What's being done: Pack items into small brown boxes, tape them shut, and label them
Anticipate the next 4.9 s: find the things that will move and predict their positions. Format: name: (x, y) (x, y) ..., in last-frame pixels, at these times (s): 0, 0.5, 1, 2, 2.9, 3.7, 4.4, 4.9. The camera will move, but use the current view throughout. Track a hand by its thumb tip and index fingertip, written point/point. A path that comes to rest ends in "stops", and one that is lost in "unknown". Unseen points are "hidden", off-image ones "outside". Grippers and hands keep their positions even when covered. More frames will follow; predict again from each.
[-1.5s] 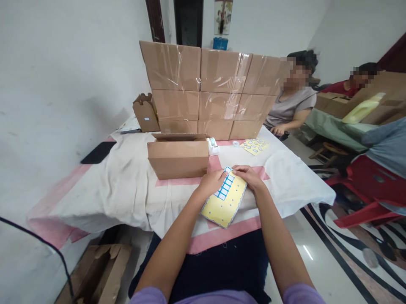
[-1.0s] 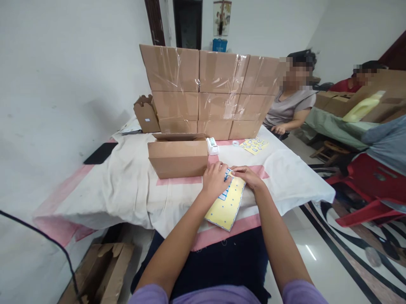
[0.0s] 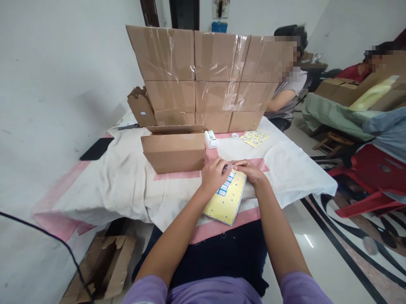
yellow sheet of blue-bordered labels: (226, 197) (226, 197) (242, 160) (241, 155) stops
small white label sticker: (223, 162) (217, 158) (210, 154) (166, 154) (164, 154) (171, 150) (173, 154) (172, 161)
left hand: (230, 167)/(228, 168) (226, 165)/(228, 169) (211, 156)/(215, 162) (161, 151)/(165, 147) (158, 152)/(163, 148) (166, 147)/(168, 143) (169, 150)/(169, 142) (170, 156)/(171, 145)
right hand: (233, 169)/(231, 170) (231, 168)/(230, 170) (236, 140)/(239, 140) (178, 147)/(177, 138) (165, 150)/(165, 141) (169, 149)/(165, 144) (169, 151)/(162, 145) (174, 152)/(170, 152)

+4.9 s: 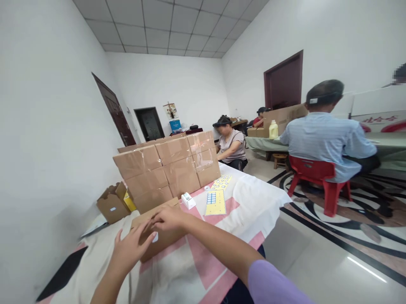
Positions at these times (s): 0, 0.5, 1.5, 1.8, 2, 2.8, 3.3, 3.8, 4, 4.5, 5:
small brown cardboard box: (159, 230) (157, 223) (157, 223) (158, 223) (161, 220) (161, 224) (162, 225) (164, 222) stops
small white label sticker: (155, 237) (168, 238) (134, 219) hidden hidden hidden hidden hidden hidden hidden hidden
left hand: (152, 232)/(152, 222) (163, 237)/(162, 227) (142, 211)/(143, 212) (143, 212)/(144, 214) (145, 218)/(146, 220) (154, 230)/(150, 223) stops
right hand: (155, 227)/(152, 228) (163, 243)/(165, 247) (173, 216)/(169, 220) (165, 212)/(164, 214) (168, 212)/(165, 214) (167, 213)/(165, 215) (190, 200)/(190, 203) (188, 210)/(188, 210) (188, 211)/(186, 211) (186, 210)/(183, 213) (185, 212)/(181, 215)

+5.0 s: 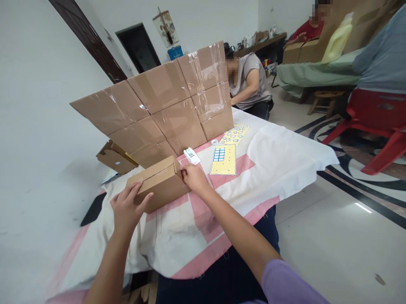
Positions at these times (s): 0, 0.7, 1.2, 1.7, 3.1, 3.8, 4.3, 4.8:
small brown cardboard box: (160, 183) (161, 184) (157, 186) (209, 160) (211, 105) hidden hidden hidden
small brown cardboard box: (115, 158) (115, 158) (115, 158) (115, 158) (115, 158) (112, 153) (115, 152) (101, 162)
white and yellow plastic pouch: (109, 176) (109, 176) (109, 176) (109, 176) (109, 176) (106, 172) (102, 159) (85, 155)
left hand: (149, 192)/(142, 183) (149, 192)/(143, 183) (146, 193)/(143, 184) (201, 185)/(197, 164) (206, 182)/(210, 173) (119, 171)/(115, 165) (98, 163)/(101, 161) (81, 163)/(85, 159)
right hand: (185, 171)/(181, 174) (185, 188)/(179, 180) (168, 197)/(172, 156) (230, 195)/(234, 164) (148, 168)/(143, 167) (120, 165)/(123, 153) (117, 156)/(118, 144) (106, 160)/(101, 162)

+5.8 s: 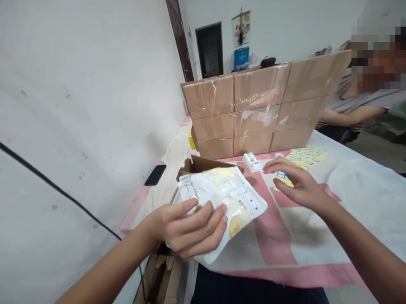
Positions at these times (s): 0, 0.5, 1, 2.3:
small brown cardboard box: (209, 169) (209, 169) (211, 195) (233, 195)
white and yellow plastic pouch: (222, 207) (278, 297) (217, 155) hidden
left hand: (218, 224)/(217, 226) (211, 255)/(220, 262) (205, 189)/(204, 175) (225, 203)/(218, 198)
right hand: (269, 181)/(261, 177) (232, 195)/(244, 194) (220, 138)/(229, 143) (231, 188)/(230, 190)

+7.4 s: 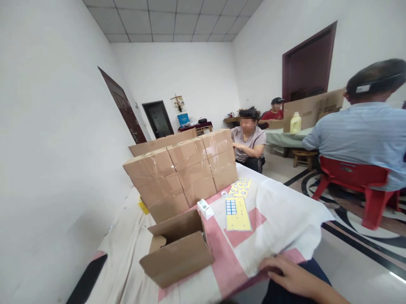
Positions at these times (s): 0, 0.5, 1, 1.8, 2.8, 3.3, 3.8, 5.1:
small brown cardboard box: (178, 251) (178, 251) (178, 251) (192, 258) (194, 249) (194, 246) (189, 254) (187, 247)
small white tape dispenser: (205, 209) (205, 209) (205, 209) (205, 209) (205, 209) (205, 209) (205, 209) (213, 219)
right hand: (274, 279)/(260, 274) (262, 289)/(262, 278) (199, 215)/(196, 221) (213, 239)/(209, 237) (212, 233)/(203, 228) (217, 211)/(210, 210) (206, 208)/(208, 208) (216, 216)/(218, 218)

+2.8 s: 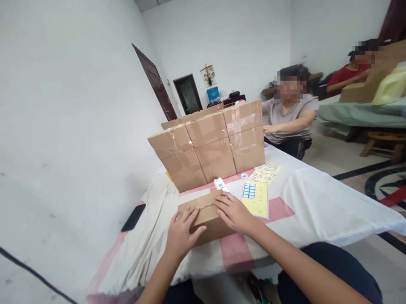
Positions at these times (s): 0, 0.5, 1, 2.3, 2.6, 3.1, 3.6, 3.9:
small white tape dispenser: (221, 185) (221, 185) (221, 187) (226, 198) stops
left hand: (202, 223)/(199, 208) (204, 229)/(201, 206) (198, 231)/(195, 208) (201, 225)/(194, 206) stops
right hand: (219, 210)/(211, 204) (228, 191)/(222, 188) (221, 186)/(224, 187) (230, 196)/(232, 198) (229, 192)/(235, 197) (230, 198)/(234, 193) (232, 198)/(236, 194) (233, 197)/(238, 195)

